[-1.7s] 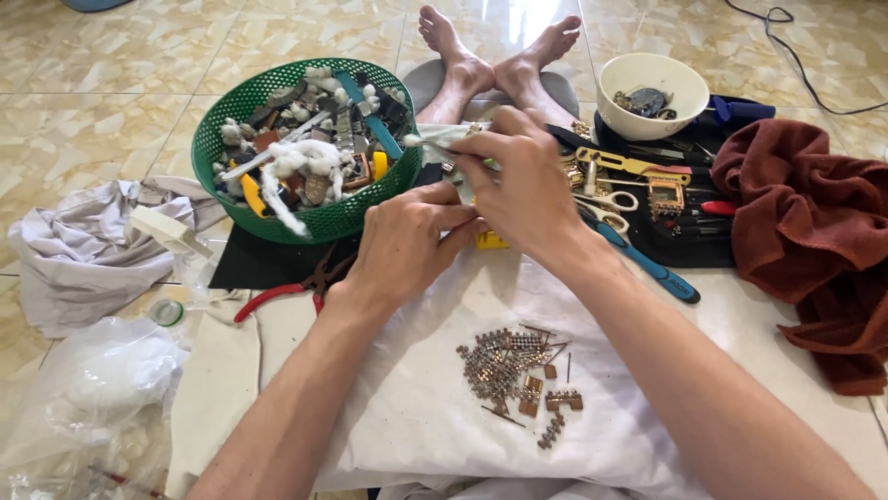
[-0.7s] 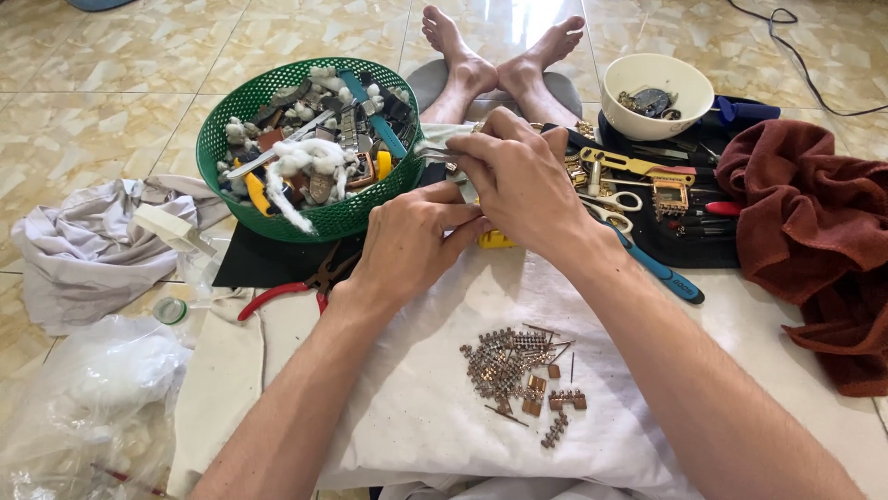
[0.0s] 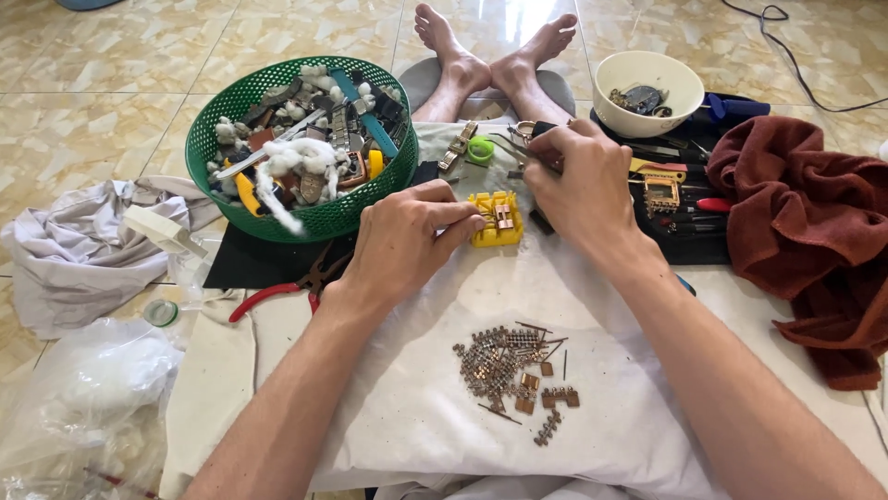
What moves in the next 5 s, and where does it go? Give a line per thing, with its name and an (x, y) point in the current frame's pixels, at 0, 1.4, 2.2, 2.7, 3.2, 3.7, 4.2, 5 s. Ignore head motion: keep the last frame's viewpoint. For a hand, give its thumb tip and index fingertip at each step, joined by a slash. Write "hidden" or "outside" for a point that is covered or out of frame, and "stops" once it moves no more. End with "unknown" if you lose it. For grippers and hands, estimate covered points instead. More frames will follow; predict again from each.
metal tweezers: (516, 150) (526, 184) (514, 171) stops
right hand: (532, 167)/(533, 153) (580, 214)/(580, 201) (539, 228)/(537, 211) (543, 217)/(539, 210) (520, 224)/(510, 215) (510, 221)/(511, 211) (512, 217)/(514, 209) (516, 223)/(515, 209)

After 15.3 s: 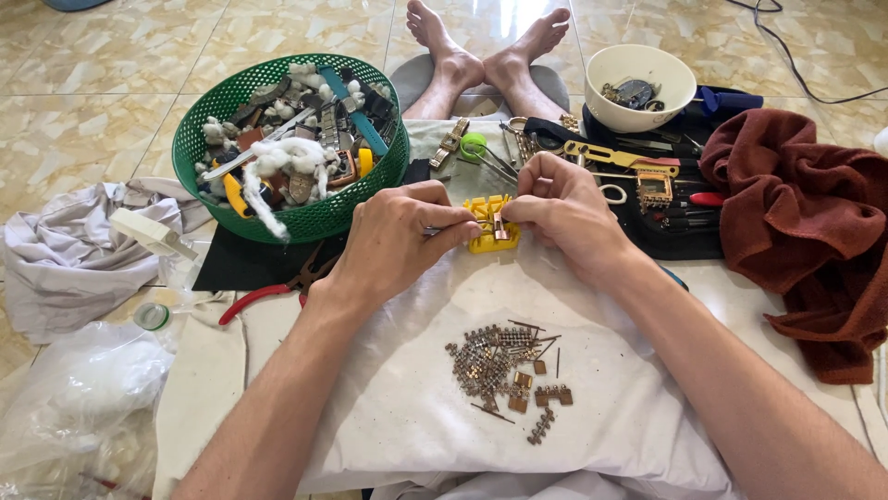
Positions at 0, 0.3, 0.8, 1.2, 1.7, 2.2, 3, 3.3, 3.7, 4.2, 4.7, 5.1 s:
right hand: (503, 213)/(516, 196) (501, 210)/(514, 195) (503, 207)/(508, 195) (511, 205)/(505, 192) (512, 206)/(522, 215) (521, 209)/(523, 213) (517, 211)/(520, 221) (519, 213)/(521, 220) (515, 206)/(510, 206) (516, 212)/(508, 187) (507, 213)/(505, 195) (502, 217)/(507, 200)

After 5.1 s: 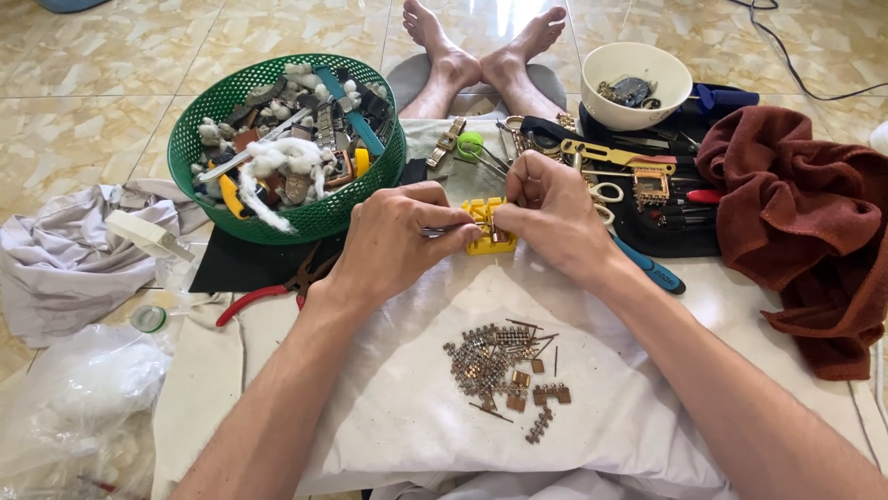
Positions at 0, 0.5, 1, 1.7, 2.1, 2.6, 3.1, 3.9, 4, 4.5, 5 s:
right hand: (498, 216)/(503, 199) (509, 214)/(510, 199) (514, 211)/(525, 193) (515, 214)/(523, 200) (514, 214)/(521, 199) (514, 208)/(526, 195) (505, 219)/(513, 206) (512, 226)/(519, 210) (521, 209)/(531, 198) (515, 222)/(514, 202) (516, 226)/(517, 212)

